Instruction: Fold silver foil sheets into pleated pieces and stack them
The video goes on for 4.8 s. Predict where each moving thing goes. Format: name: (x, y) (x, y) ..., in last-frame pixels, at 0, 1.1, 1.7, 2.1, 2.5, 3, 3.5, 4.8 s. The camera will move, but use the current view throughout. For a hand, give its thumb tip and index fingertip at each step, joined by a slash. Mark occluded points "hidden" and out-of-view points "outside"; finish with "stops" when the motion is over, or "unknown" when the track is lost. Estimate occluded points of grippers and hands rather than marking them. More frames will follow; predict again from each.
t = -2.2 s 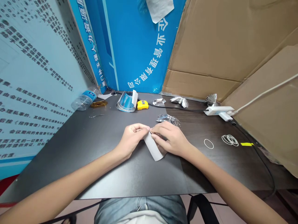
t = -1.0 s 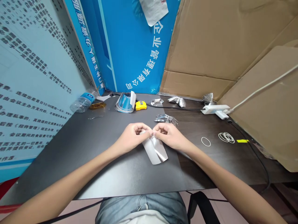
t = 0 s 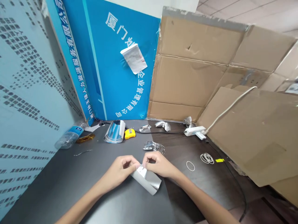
silver foil sheet with white backing: (147, 179) (143, 154) (138, 154) (139, 159) (139, 152) (138, 149) (138, 151) (137, 155)
left hand: (140, 163)/(139, 170) (137, 161)/(135, 157) (139, 160)/(138, 157) (132, 157)/(131, 159) (132, 152)/(130, 154) (130, 151)/(129, 151) (135, 156)/(135, 152) (135, 163)/(134, 164)
right hand: (145, 166)/(144, 169) (135, 161)/(136, 155) (140, 161)/(139, 161) (141, 166)/(141, 158) (145, 152)/(146, 144) (147, 151)/(146, 145) (146, 151)/(148, 154) (139, 171)/(134, 167)

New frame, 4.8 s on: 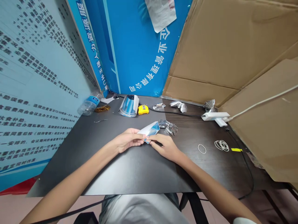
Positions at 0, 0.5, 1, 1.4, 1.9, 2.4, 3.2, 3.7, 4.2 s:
silver foil sheet with white backing: (149, 131) (148, 132) (148, 131) (148, 130) (149, 128) (148, 123) (150, 125) (148, 124) (150, 133)
left hand: (148, 137)/(146, 138) (148, 138)/(146, 139) (149, 138)/(148, 140) (149, 139)/(149, 140) (151, 142)/(150, 140) (150, 136)/(150, 133) (151, 137)/(151, 134) (148, 136)/(147, 133) (143, 137)/(147, 133)
right hand: (151, 144)/(146, 140) (149, 140)/(148, 139) (148, 138)/(151, 140) (148, 137)/(152, 138) (148, 137)/(152, 138) (150, 136)/(159, 127) (152, 135)/(153, 136) (155, 133)/(153, 133) (158, 139)/(159, 129)

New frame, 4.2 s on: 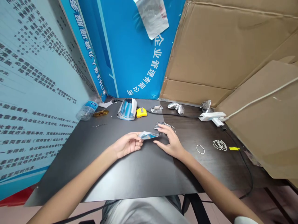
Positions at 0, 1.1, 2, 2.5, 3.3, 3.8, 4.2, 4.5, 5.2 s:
silver foil sheet with white backing: (148, 135) (151, 144) (151, 149) (152, 150) (150, 149) (150, 151) (150, 163) (148, 147) (148, 155)
left hand: (141, 140)/(145, 136) (148, 165)/(156, 153) (140, 156)/(149, 153) (147, 155)/(150, 157) (146, 170)/(146, 155) (152, 188)/(148, 158) (143, 175)/(144, 175) (137, 151)/(141, 149) (136, 163)/(141, 161)
right hand: (156, 141)/(157, 131) (162, 152)/(157, 151) (162, 152)/(157, 152) (162, 153)/(156, 152) (161, 153)/(156, 153) (162, 155)/(156, 154) (160, 160)/(157, 161) (160, 150)/(156, 151) (160, 160)/(156, 160)

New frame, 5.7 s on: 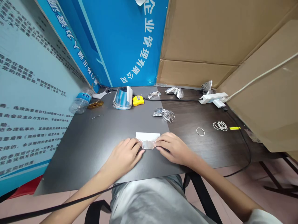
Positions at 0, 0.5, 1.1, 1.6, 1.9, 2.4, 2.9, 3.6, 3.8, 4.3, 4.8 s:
silver foil sheet with white backing: (148, 140) (149, 142) (147, 151) (143, 168) (152, 130) (157, 112) (149, 123) (146, 130) (144, 121) (142, 121) (141, 126)
left hand: (142, 151)/(142, 144) (144, 144)/(149, 135) (135, 161)/(140, 151) (130, 188)/(138, 184) (138, 135)/(141, 132) (156, 127)/(156, 122) (134, 110)/(139, 105) (142, 121)/(144, 122) (137, 116)/(133, 106) (134, 119)/(135, 116) (133, 120)/(134, 120)
right hand: (159, 149)/(154, 146) (157, 157)/(150, 145) (147, 186)/(145, 161) (163, 179)/(161, 164) (158, 133)/(147, 136) (164, 106)/(144, 110) (152, 118)/(140, 117) (152, 112)/(137, 124) (145, 124)/(143, 121) (149, 119)/(150, 117) (153, 115)/(148, 124)

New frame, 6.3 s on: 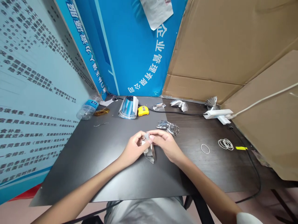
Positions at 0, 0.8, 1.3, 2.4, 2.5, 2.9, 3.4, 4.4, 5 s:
silver foil sheet with white backing: (149, 149) (155, 148) (155, 148) (155, 151) (155, 150) (152, 149) (153, 150) (151, 153) (150, 152)
left hand: (152, 139)/(149, 140) (150, 138)/(148, 130) (151, 138)/(150, 138) (151, 139)/(152, 137) (151, 138)/(151, 137) (149, 138)/(150, 136) (150, 139)/(151, 138) (151, 139)/(150, 142) (149, 138)/(148, 140)
right hand: (151, 136)/(147, 134) (152, 135)/(152, 132) (152, 137)/(152, 131) (152, 137)/(154, 133) (153, 137)/(157, 136) (153, 137)/(153, 132) (153, 137)/(156, 133) (152, 137)/(152, 139) (150, 140)/(150, 139)

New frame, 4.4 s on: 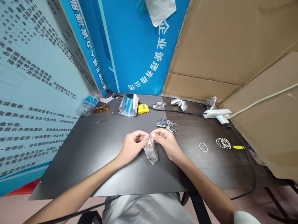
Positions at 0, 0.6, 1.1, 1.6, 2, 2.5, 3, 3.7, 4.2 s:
silver foil sheet with white backing: (151, 150) (149, 149) (149, 146) (147, 143) (147, 140) (144, 136) (142, 134) (152, 147) (151, 148)
left hand: (151, 137)/(150, 139) (149, 136)/(148, 137) (146, 132)/(145, 134) (145, 130)/(143, 132) (142, 128)/(142, 130) (138, 125)/(138, 127) (136, 122)/(136, 124) (149, 133)/(148, 134) (149, 135)/(149, 135)
right hand: (152, 134)/(152, 136) (149, 137)/(150, 137) (150, 136)/(149, 137) (149, 137)/(149, 139) (148, 136)/(149, 139) (148, 133)/(152, 140) (146, 134)/(145, 138) (150, 133)/(150, 133) (153, 137)/(147, 137)

